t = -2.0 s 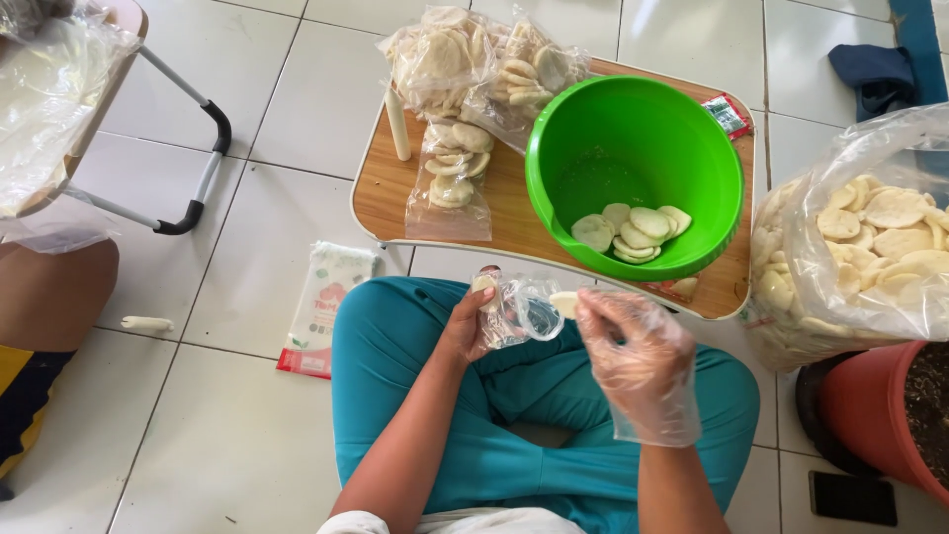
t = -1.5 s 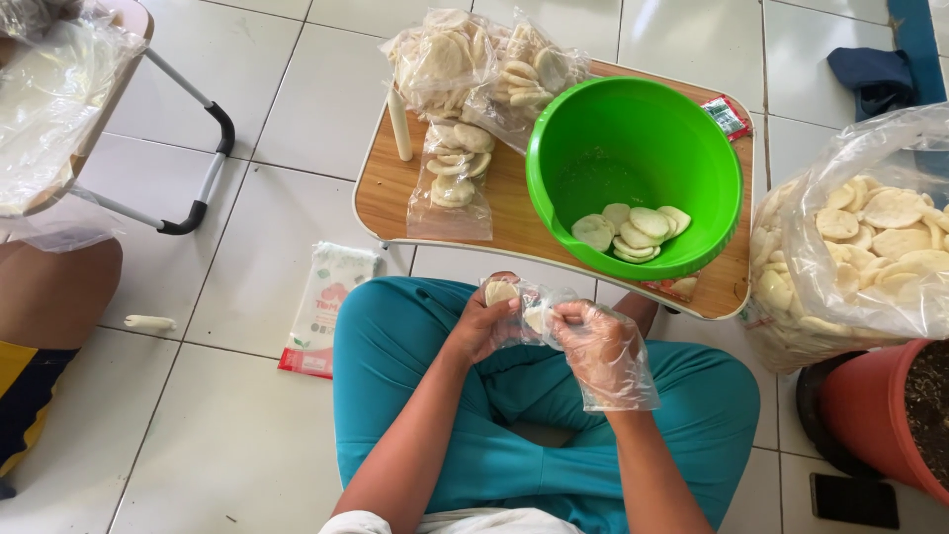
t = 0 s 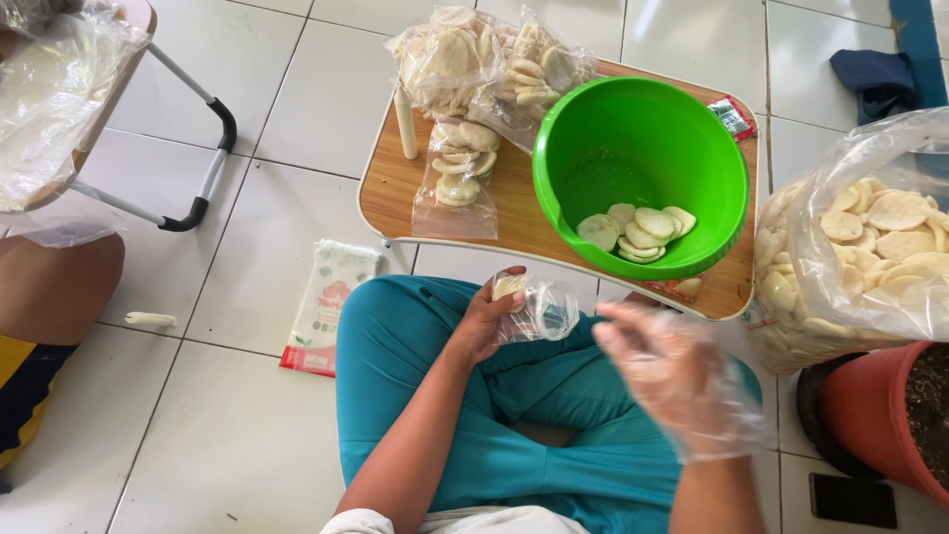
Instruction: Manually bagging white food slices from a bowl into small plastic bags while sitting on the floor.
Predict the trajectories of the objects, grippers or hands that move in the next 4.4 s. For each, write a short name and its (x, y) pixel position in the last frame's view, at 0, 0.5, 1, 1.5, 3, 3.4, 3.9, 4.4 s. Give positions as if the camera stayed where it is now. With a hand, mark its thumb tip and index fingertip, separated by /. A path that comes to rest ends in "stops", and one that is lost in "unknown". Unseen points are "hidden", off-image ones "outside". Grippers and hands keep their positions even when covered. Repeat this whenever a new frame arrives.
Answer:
left hand: (521, 294)/(522, 271) (509, 286)/(518, 272) (511, 285)/(520, 271) (511, 284)/(521, 271) (532, 310)/(531, 279) (540, 313)/(539, 290) (528, 295)/(537, 291) (532, 299)/(527, 274)
right hand: (608, 339)/(605, 316) (613, 225)/(609, 189) (587, 247)/(612, 227) (589, 244)/(607, 231) (557, 323)/(565, 318) (560, 315)/(557, 311) (543, 318)/(545, 310) (526, 326)/(545, 328)

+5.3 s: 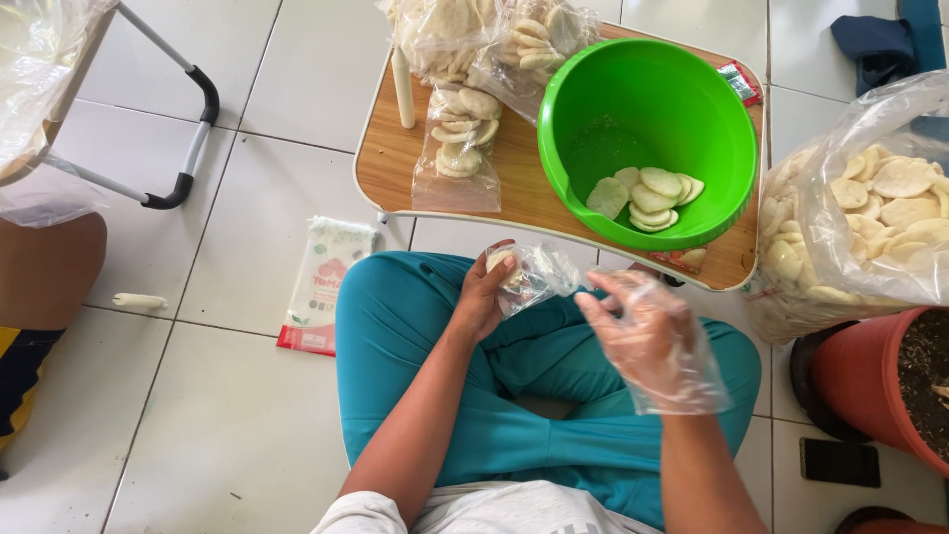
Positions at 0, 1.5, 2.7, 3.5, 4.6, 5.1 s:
small clear plastic bag: (532, 276) (530, 277) (523, 277) (525, 285) (513, 290) (521, 285)
white food slice: (608, 197) (608, 197) (559, 273) (538, 286) hidden hidden
left hand: (513, 259)/(511, 242) (508, 260)/(515, 244) (503, 261)/(510, 240) (527, 282)/(517, 250) (500, 265)/(508, 250) (500, 262)/(506, 238)
right hand: (579, 297)/(586, 278) (615, 193)/(624, 182) (569, 281)/(575, 262) (560, 288)/(555, 282) (527, 316)/(518, 300) (659, 162)/(669, 143)

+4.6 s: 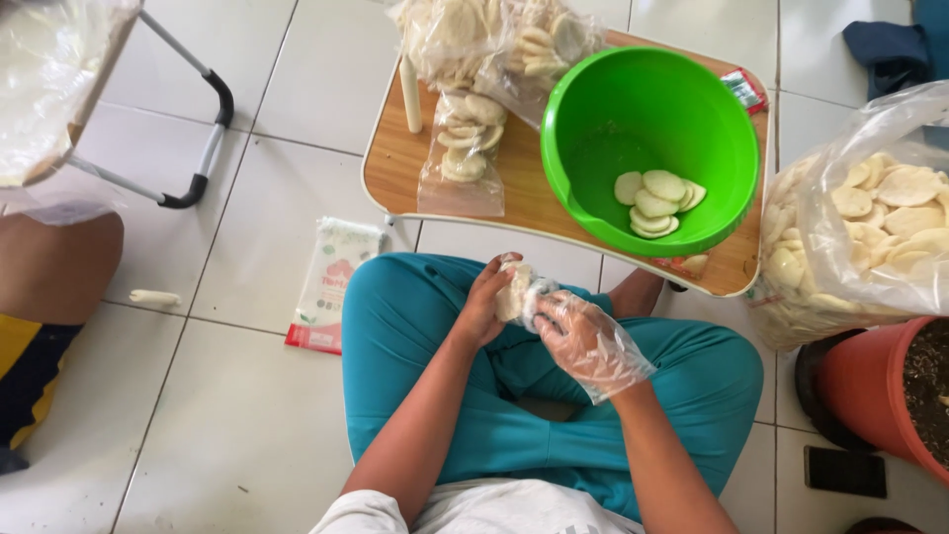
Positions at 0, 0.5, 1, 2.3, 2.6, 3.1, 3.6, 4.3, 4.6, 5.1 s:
small clear plastic bag: (522, 295) (530, 290) (524, 290) (536, 283) (544, 295) (542, 310) (547, 318) (515, 295) (513, 290) (512, 281)
white food slice: (664, 185) (664, 185) (663, 176) (589, 281) (564, 302) hidden hidden hidden hidden hidden
white food slice: (629, 188) (629, 188) (629, 188) (629, 188) (629, 188) (629, 188) (629, 188) (629, 188) (629, 188) (646, 141)
left hand: (509, 270)/(517, 254) (509, 267)/(515, 243) (505, 261)/(520, 245) (517, 263)/(528, 244) (525, 283)/(532, 260) (540, 304)/(537, 272) (536, 297)/(548, 292) (489, 259)/(526, 262) (492, 253)/(521, 254) (489, 247)/(521, 251)
right hand: (537, 322)/(527, 307) (670, 168)/(680, 148) (669, 172)/(677, 176) (603, 296)/(608, 283) (564, 302)/(574, 308) (562, 317)/(566, 317) (568, 307)/(564, 313) (674, 169)/(670, 157) (627, 192)/(644, 179) (653, 127)/(660, 128)

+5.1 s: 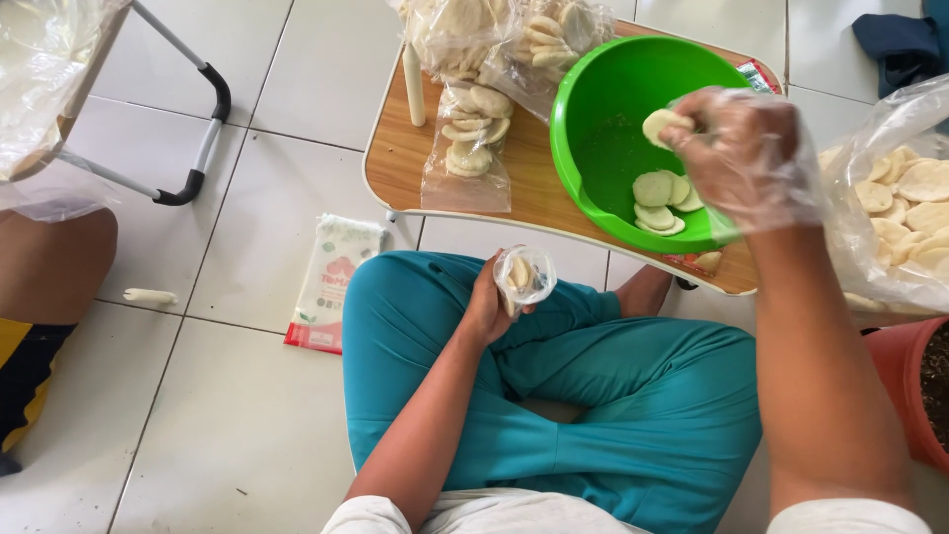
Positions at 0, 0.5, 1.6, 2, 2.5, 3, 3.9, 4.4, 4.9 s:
small clear plastic bag: (522, 277) (533, 279) (530, 287) (552, 286) (547, 274) (538, 283) (522, 268) (533, 271) (548, 274)
white food slice: (666, 129) (550, 285) hidden hidden hidden hidden hidden hidden hidden
white food slice: (652, 188) (652, 188) (652, 188) (652, 188) (652, 188) (652, 188) (647, 170) (590, 263) (560, 268)
left hand: (499, 242)/(531, 247) (508, 252)/(524, 239) (511, 252)/(544, 272) (547, 318)/(545, 251) (538, 295)/(539, 271) (529, 295)/(533, 256) (493, 238)/(537, 241) (509, 259)/(536, 254) (545, 288)/(546, 251)
right hand: (673, 115)/(681, 116) (546, 289)/(558, 283) (556, 310)/(546, 294) (560, 273)/(585, 255) (551, 283)/(575, 284) (566, 320)/(568, 292) (652, 166)/(656, 157) (587, 276)/(588, 245) (568, 264)/(581, 258)

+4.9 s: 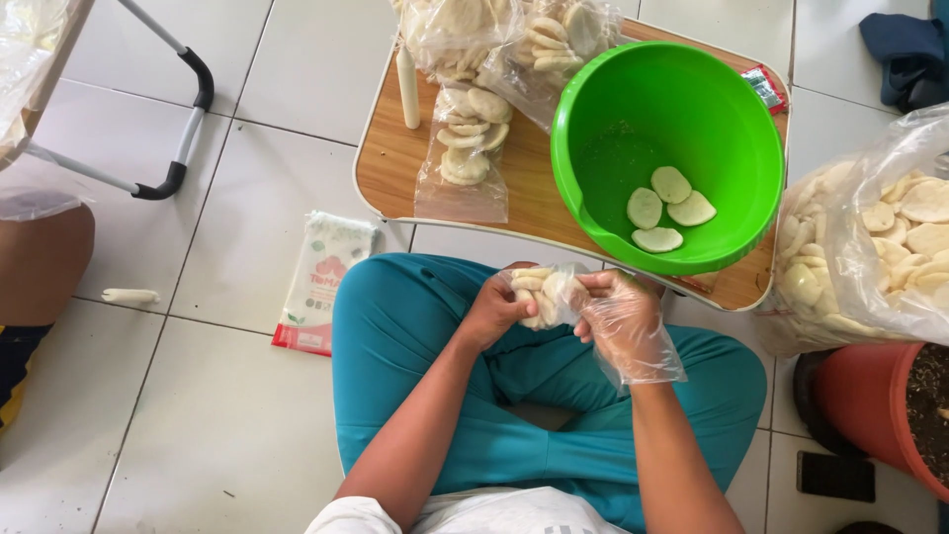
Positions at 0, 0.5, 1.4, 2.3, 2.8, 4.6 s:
white food slice: (644, 208) (644, 208) (644, 208) (650, 206) (557, 308) hidden
white food slice: (670, 184) (670, 184) (670, 184) (670, 184) (670, 184) (595, 295)
left hand: (541, 310)/(542, 268) (551, 312)/(549, 283) (518, 293)/(521, 285) (509, 281)/(522, 279) (523, 298)/(521, 261) (523, 302)/(517, 245)
right hand: (567, 289)/(580, 280) (560, 294)/(576, 293) (566, 340)/(568, 334) (651, 212)/(665, 209) (555, 317)/(586, 311) (622, 301)/(629, 279)

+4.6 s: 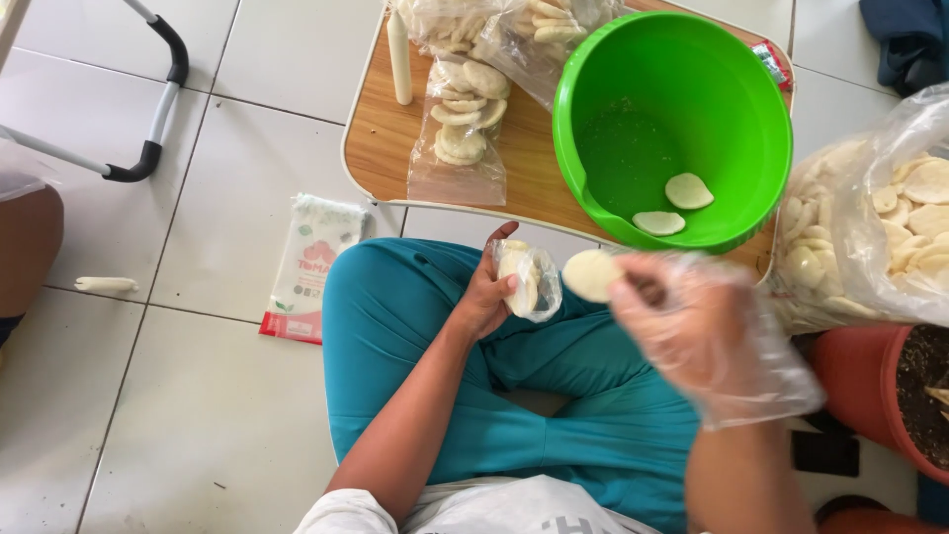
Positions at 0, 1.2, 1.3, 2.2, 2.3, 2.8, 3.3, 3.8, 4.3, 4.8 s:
white food slice: (593, 274) (529, 292) (526, 294) hidden hidden hidden hidden hidden hidden hidden
white food slice: (688, 191) (688, 191) (688, 191) (672, 183) (670, 183) (709, 132) (551, 255) (522, 274) hidden hidden
white food slice: (658, 223) (658, 223) (658, 223) (658, 223) (658, 223) (658, 223) (658, 223) (658, 223) (615, 207) (546, 289)
left hand: (519, 282)/(513, 224) (527, 297)/(518, 228) (524, 296)/(521, 229) (509, 278)/(514, 223) (510, 275)/(513, 223) (508, 267)/(504, 228) (523, 282)/(509, 217) (509, 280)/(509, 217) (496, 275)/(504, 220) (505, 289)/(493, 218)
right hand: (622, 279)/(629, 257) (583, 299)/(590, 294) (619, 281)/(630, 275) (661, 191)/(680, 179) (670, 184)/(679, 177) (716, 150)/(712, 120) (556, 270)/(560, 249) (624, 247)/(639, 243) (623, 199)/(647, 198) (546, 299)/(576, 290)

